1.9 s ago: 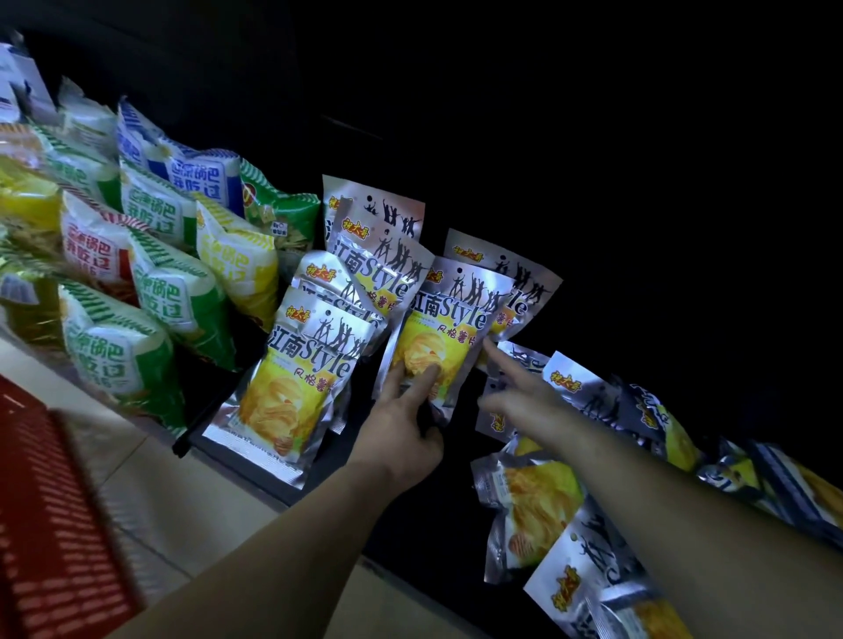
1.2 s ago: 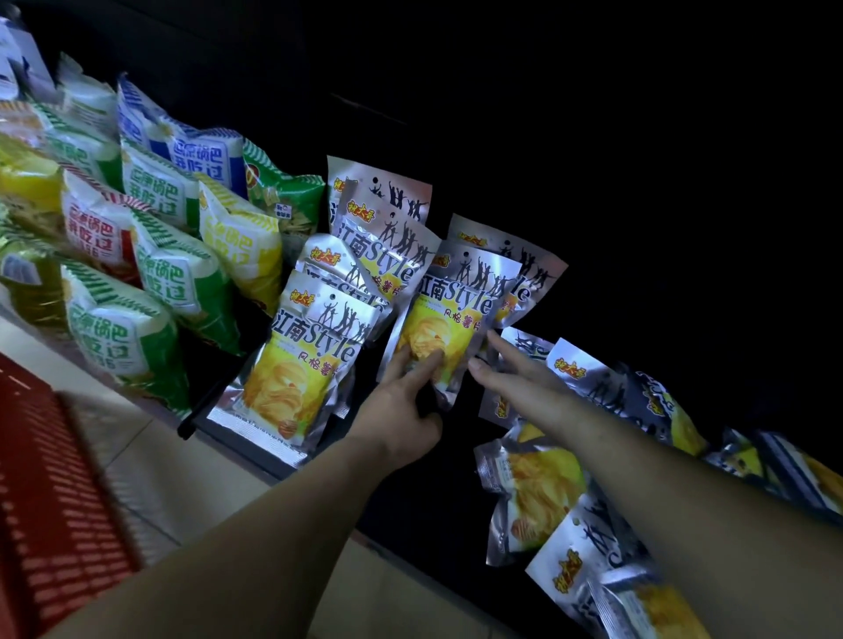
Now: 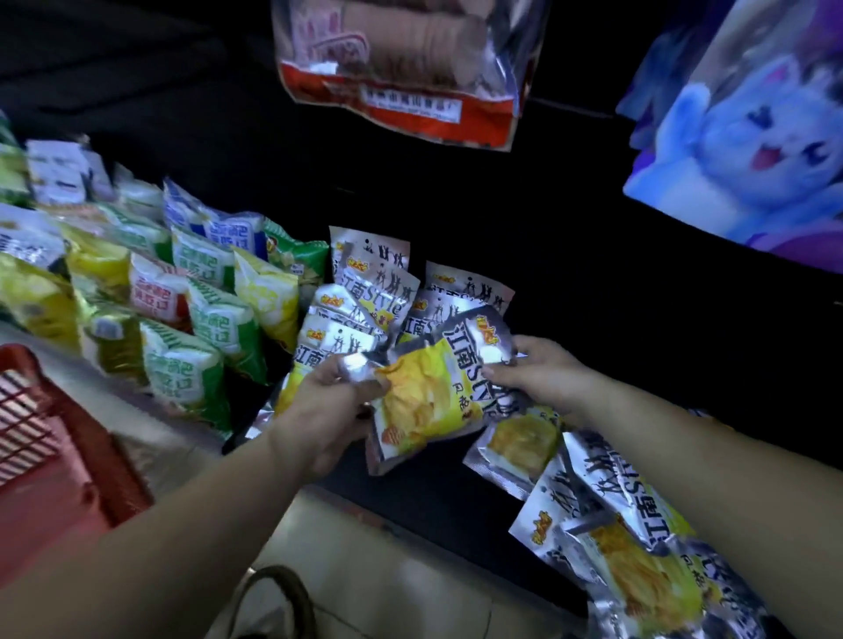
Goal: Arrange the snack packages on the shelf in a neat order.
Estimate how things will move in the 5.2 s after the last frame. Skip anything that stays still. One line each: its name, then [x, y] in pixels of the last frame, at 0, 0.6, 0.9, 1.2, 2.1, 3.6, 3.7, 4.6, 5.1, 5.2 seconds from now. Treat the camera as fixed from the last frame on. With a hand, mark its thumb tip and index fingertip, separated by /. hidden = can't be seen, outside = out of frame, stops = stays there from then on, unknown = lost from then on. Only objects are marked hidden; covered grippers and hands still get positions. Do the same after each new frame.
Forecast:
silver and yellow snack packet: [432, 386] [433, 400] [426, 404] [427, 393] [418, 406] [427, 369] [425, 373] [424, 348] stops
silver and yellow snack packet: [524, 435] [524, 435] [524, 435] [524, 435] [524, 435] [525, 428] [523, 430] [521, 405] [427, 453] [415, 465]
left hand: [389, 391]/[379, 385] [395, 417]/[381, 402] [406, 447]/[395, 435] [390, 429]/[394, 408] [422, 460]/[407, 419] [439, 423]/[428, 377] [470, 444]/[469, 410] [493, 422]/[485, 406] [398, 429]/[383, 437] [386, 429]/[375, 437]
right hand: [478, 373]/[485, 357] [445, 362]/[429, 320] [432, 357]/[418, 318] [479, 368]/[466, 348] [452, 385]/[435, 365] [503, 392]/[506, 394] [512, 412]/[513, 411] [540, 349]/[569, 294] [473, 352]/[471, 330] [469, 364]/[451, 323]

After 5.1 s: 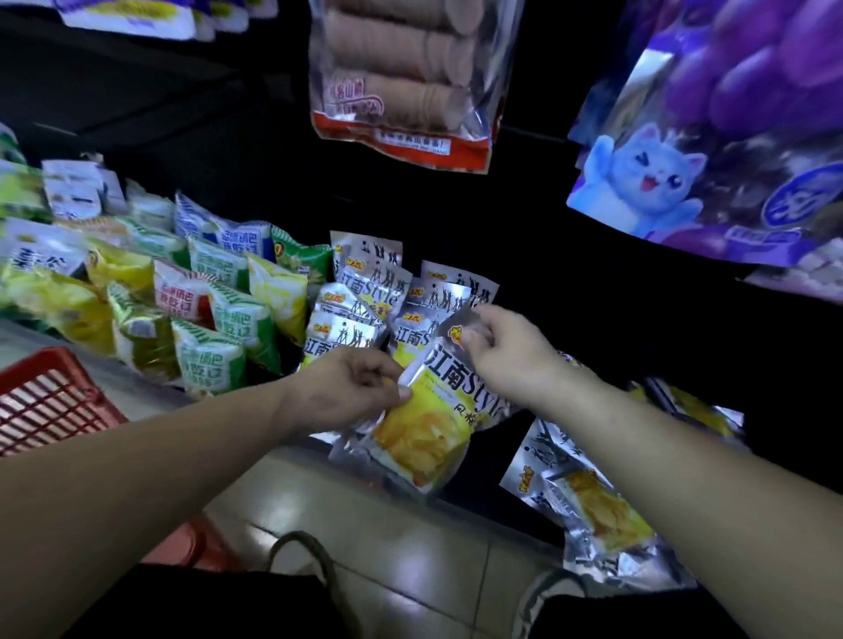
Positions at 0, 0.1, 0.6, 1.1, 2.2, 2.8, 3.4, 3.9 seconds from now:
silver and yellow snack packet: [432, 408] [420, 416] [443, 409] [468, 388] [402, 368] [404, 368] [407, 354] [418, 376]
silver and yellow snack packet: [483, 344] [483, 344] [483, 344] [483, 344] [483, 344] [483, 344] [483, 344] [502, 365]
left hand: [410, 389]/[398, 397] [400, 391]/[392, 397] [418, 378]/[420, 385] [398, 393]/[404, 393] [414, 443]/[412, 403] [417, 438]/[389, 380] [411, 426]/[391, 368] [463, 411]/[463, 393]
right hand: [464, 329]/[462, 312] [462, 337]/[447, 306] [479, 347]/[467, 337] [514, 342]/[499, 332] [404, 332]/[403, 313] [434, 353]/[433, 359] [438, 343]/[441, 353] [500, 365]/[501, 372]

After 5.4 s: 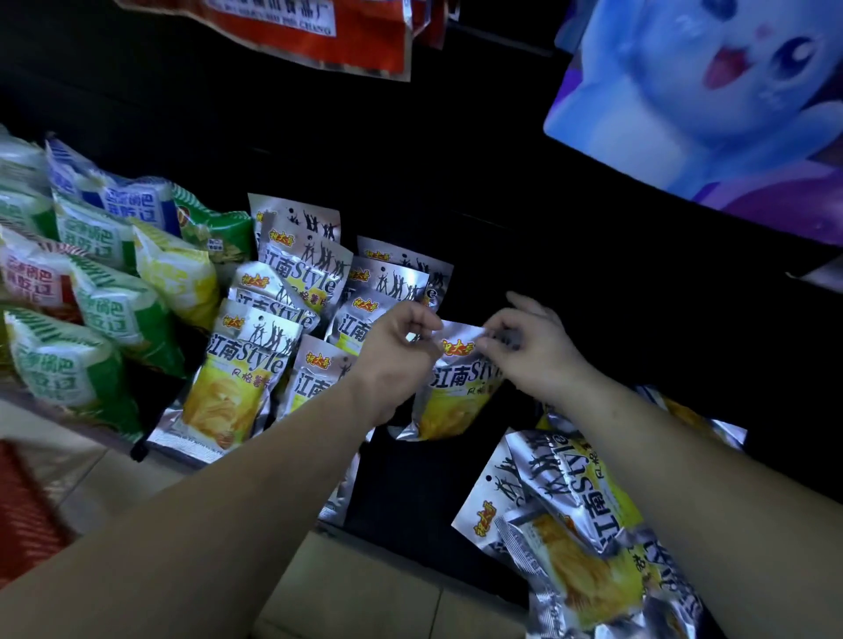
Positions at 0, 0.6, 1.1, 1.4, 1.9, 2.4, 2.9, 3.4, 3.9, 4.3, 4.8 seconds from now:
silver and yellow snack packet: [454, 382] [470, 392] [449, 429] [431, 415] [407, 374] [422, 344] [434, 324] [443, 310] [468, 329] [462, 338] [468, 341]
left hand: [432, 346]/[436, 331] [427, 390]/[425, 400] [415, 407]/[410, 406] [376, 395]/[373, 405] [360, 383]/[364, 386] [387, 361]/[381, 363] [378, 358]/[363, 385] [431, 386]/[416, 386] [433, 409]/[428, 381] [445, 411]/[444, 355] [463, 404]/[455, 360]
right hand: [478, 344]/[474, 337] [485, 340]/[485, 318] [451, 344]/[435, 347] [450, 353]/[433, 348] [462, 344]/[469, 324] [440, 356]/[451, 343] [452, 336]/[448, 317] [468, 319]/[467, 291] [497, 340]/[479, 311] [487, 353]/[485, 328] [482, 360]/[487, 342]

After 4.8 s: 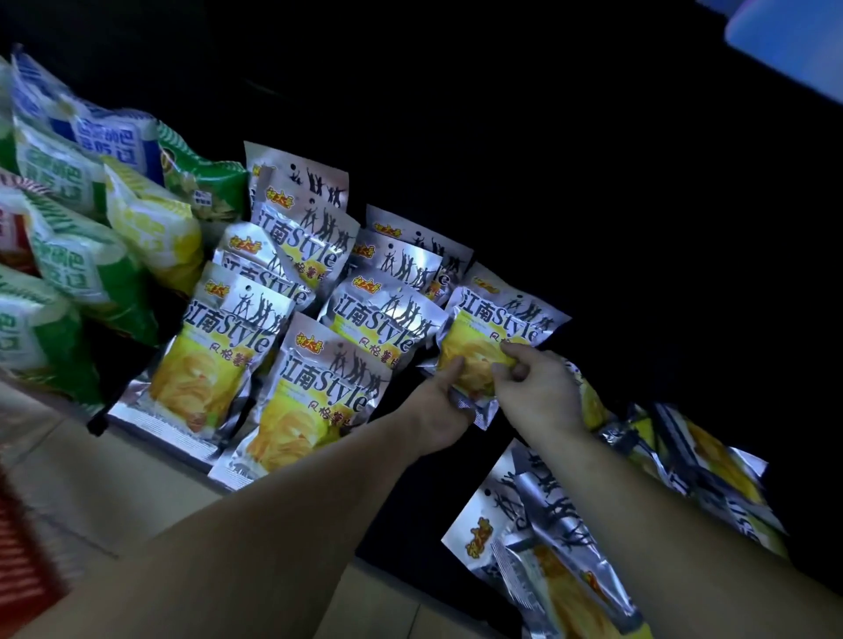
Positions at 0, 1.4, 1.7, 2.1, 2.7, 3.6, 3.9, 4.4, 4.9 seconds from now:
silver and yellow snack packet: [487, 343] [512, 343] stops
silver and yellow snack packet: [573, 527] [658, 553] [717, 569] outside outside hidden hidden hidden hidden
left hand: [468, 408]/[463, 357] [582, 510]/[565, 521] [605, 463]/[592, 464] [547, 381]/[538, 343] [390, 385]/[375, 358] [410, 399]/[395, 363] [416, 346]/[401, 346] [402, 380]/[406, 388] [388, 408]/[417, 401]
right hand: [494, 361]/[501, 341] [603, 515]/[611, 451] [612, 572]/[630, 493] [693, 458]/[735, 461] [524, 409]/[577, 359] [571, 383]/[554, 388] [597, 395]/[629, 353] [515, 433]/[526, 429] [491, 445]/[476, 386]

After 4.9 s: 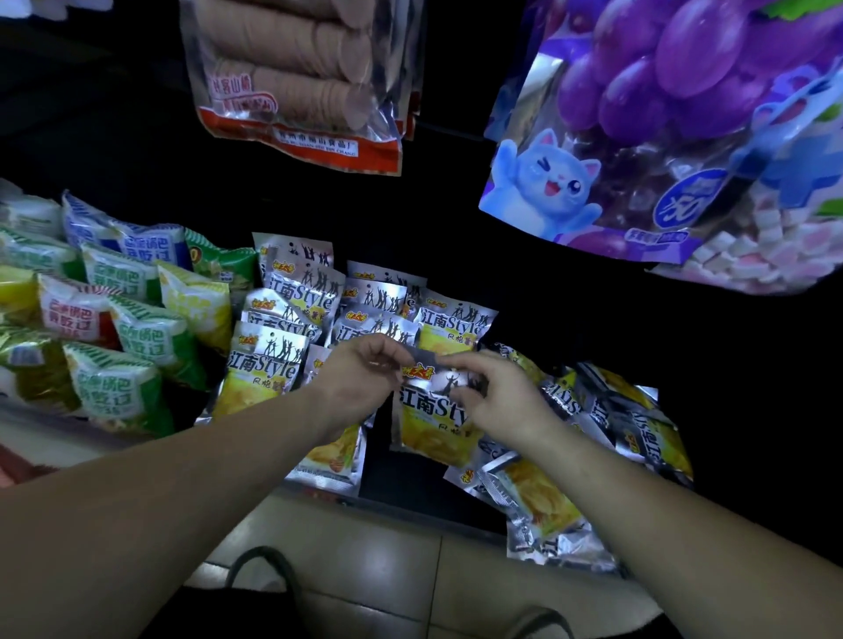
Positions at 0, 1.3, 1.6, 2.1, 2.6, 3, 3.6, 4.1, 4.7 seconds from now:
silver and yellow snack packet: [437, 411] [446, 358] [451, 359] [442, 368] [453, 373] [456, 365] stops
silver and yellow snack packet: [474, 470] [474, 470] [474, 470] [474, 470] [474, 470] [506, 440] [495, 418] [450, 415] [436, 430]
silver and yellow snack packet: [540, 495] [540, 495] [540, 495] [540, 495] [540, 495] [540, 495] [584, 452] [577, 449] [577, 449]
left hand: [394, 378]/[409, 369] [440, 428]/[427, 387] [439, 423]/[439, 388] [444, 429]/[438, 390] [440, 420]/[439, 388] [470, 465]/[471, 465] [476, 392]/[468, 405] [423, 379]/[418, 390] [383, 417]/[389, 405]
right hand: [455, 386]/[440, 356] [477, 372]/[472, 356] [480, 369]/[473, 347] [474, 373]/[466, 354] [495, 374]/[494, 355] [519, 446]/[517, 432] [535, 465]/[542, 404] [451, 390]/[486, 324] [460, 407]/[458, 396]

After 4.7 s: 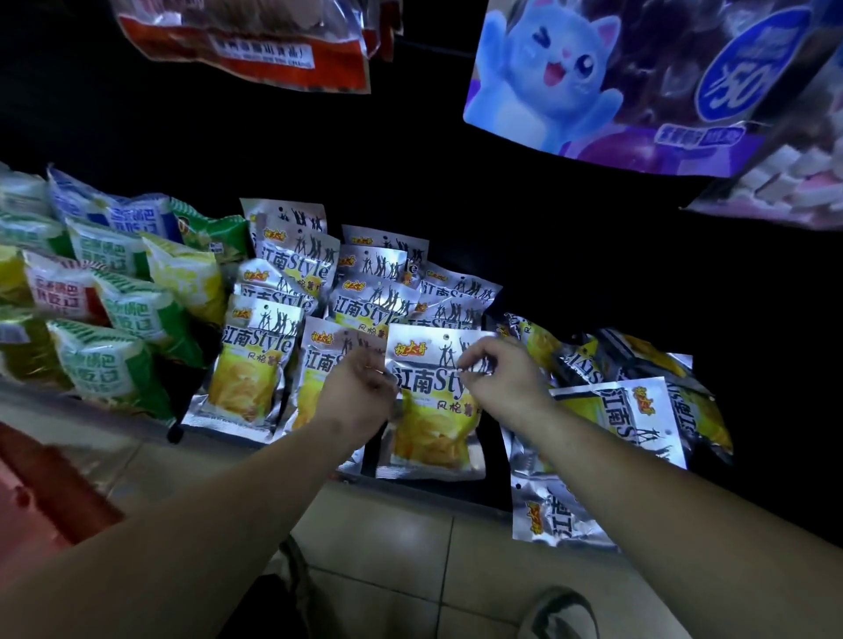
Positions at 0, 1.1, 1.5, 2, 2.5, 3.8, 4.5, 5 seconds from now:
silver and yellow snack packet: [433, 402] [433, 392] [436, 376] [432, 372] [431, 353] [435, 324] stops
silver and yellow snack packet: [603, 424] [603, 424] [603, 424] [603, 424] [603, 424] [578, 398] [432, 385] [425, 397]
left hand: [380, 390]/[385, 377] [425, 460]/[443, 410] [431, 441]/[440, 380] [419, 437]/[430, 379] [453, 408]/[436, 376] [533, 397]/[523, 384] [402, 413]/[395, 396] [421, 467]/[437, 413]
right hand: [464, 378]/[460, 365] [467, 398]/[449, 368] [473, 386]/[449, 352] [481, 392]/[448, 350] [449, 382]/[447, 362] [622, 353]/[624, 335] [449, 353]/[458, 333] [440, 354]/[445, 340]

